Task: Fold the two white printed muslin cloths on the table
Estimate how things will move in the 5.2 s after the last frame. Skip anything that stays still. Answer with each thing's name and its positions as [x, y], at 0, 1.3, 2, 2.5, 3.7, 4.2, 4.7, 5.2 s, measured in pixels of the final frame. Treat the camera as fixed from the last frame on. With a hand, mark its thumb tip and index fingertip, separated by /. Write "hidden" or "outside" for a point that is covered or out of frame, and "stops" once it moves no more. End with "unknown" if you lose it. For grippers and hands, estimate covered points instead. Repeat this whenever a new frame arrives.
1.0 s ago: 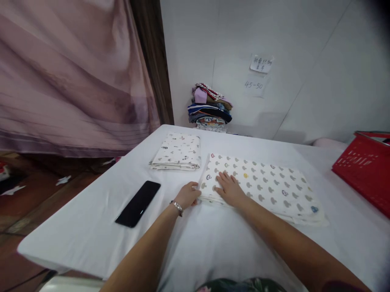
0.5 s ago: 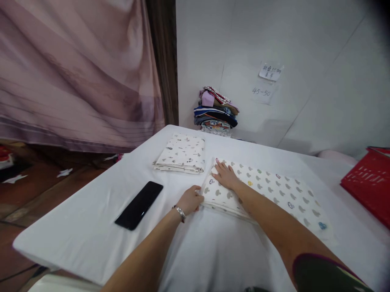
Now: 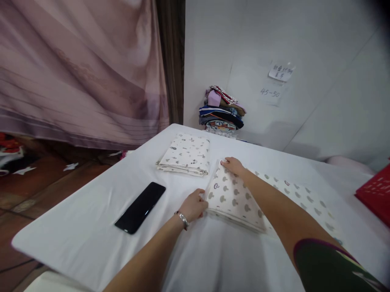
right hand: [221, 163]/[224, 160] [219, 171]/[221, 162] [271, 190]/[275, 181] [348, 215]/[341, 213] [350, 245]/[359, 257] [348, 237]/[355, 245] [342, 236]/[356, 249] [344, 244]/[350, 247]

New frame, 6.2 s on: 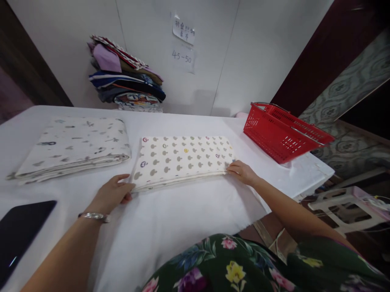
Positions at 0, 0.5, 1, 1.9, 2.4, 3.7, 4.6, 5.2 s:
right hand: [229, 172]/[225, 171] [218, 172]/[216, 174] [212, 175]/[209, 174] [194, 177]/[192, 178] [190, 180]/[189, 181] [161, 188]/[160, 188] [178, 187]/[175, 186] [227, 174]/[225, 166]

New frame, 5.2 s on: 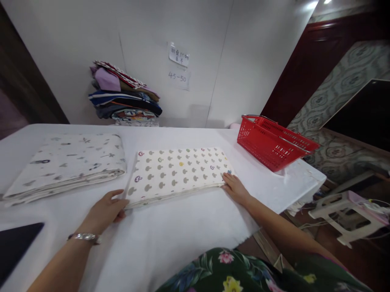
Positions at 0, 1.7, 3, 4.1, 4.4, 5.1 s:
white muslin cloth with grey mushroom-like print: [182, 171] [188, 179] [189, 177] [189, 176] [189, 176] [194, 174]
right hand: [223, 184]/[221, 176] [227, 161]/[228, 155] [202, 156]/[202, 151] [196, 157]/[195, 150] unknown

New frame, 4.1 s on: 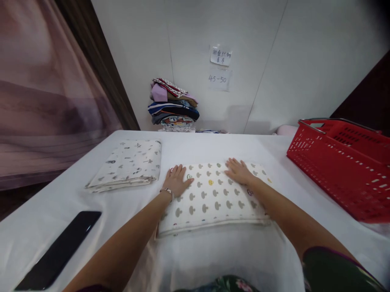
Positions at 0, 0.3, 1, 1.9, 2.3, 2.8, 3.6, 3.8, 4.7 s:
white muslin cloth with grey mushroom-like print: [215, 193] [215, 193] [220, 192] [222, 203] [223, 204] [222, 204] [221, 204] [221, 205] [216, 207]
left hand: [192, 179]/[185, 168] [192, 180]/[185, 169] [184, 200]/[179, 185] [156, 242]/[159, 241] [158, 245]/[159, 240] [160, 243]/[160, 240] [158, 239]/[160, 239] [158, 238]/[159, 240] [158, 241]/[155, 235]

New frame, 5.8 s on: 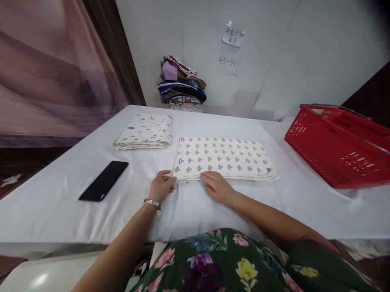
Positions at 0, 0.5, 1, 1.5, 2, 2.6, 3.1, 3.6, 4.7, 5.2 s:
white muslin cloth with grey mushroom-like print: [222, 158] [219, 157] [220, 158] [221, 158] [224, 158] [223, 155] [226, 153] [221, 154] [239, 152] [249, 156]
left hand: [177, 177]/[172, 173] [178, 176]/[172, 172] [177, 177]/[171, 172] [175, 176]/[171, 170] [178, 172]/[171, 168] [181, 165]/[183, 161] [184, 161]/[186, 158] [179, 162]/[182, 163] [208, 118]/[206, 116] [262, 131]/[259, 126]
right hand: [206, 186]/[199, 178] [268, 186]/[263, 177] [271, 170]/[272, 168] [269, 165]/[272, 162] [223, 158]/[223, 149] [214, 158]/[213, 150] [181, 155]/[182, 153] [183, 172]/[181, 158] [225, 149]/[224, 138] [276, 168]/[272, 161]

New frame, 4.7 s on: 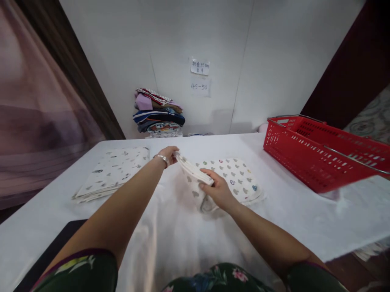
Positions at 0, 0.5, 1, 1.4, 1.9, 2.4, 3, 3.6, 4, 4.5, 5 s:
white muslin cloth with grey mushroom-like print: [219, 180] [232, 179] [234, 180] [236, 179] [235, 177] [236, 178] [235, 178] [233, 179] stops
left hand: [184, 147]/[181, 147] [240, 150]/[236, 146] [243, 154]/[239, 153] [235, 155]/[234, 154] [235, 203]/[232, 184] [233, 200]/[229, 182] [229, 202]/[224, 184] [219, 205]/[222, 187] [220, 202]/[229, 193] [220, 203]/[228, 192] [229, 204]/[229, 192]
right hand: [201, 185]/[200, 171] [259, 190]/[255, 182] [261, 188]/[259, 181] [261, 188]/[260, 181] [262, 187]/[260, 181] [263, 178]/[264, 177] [259, 187]/[258, 183] [258, 190]/[258, 183] [259, 189]/[258, 184] [233, 173]/[234, 163] [233, 166]/[236, 159]

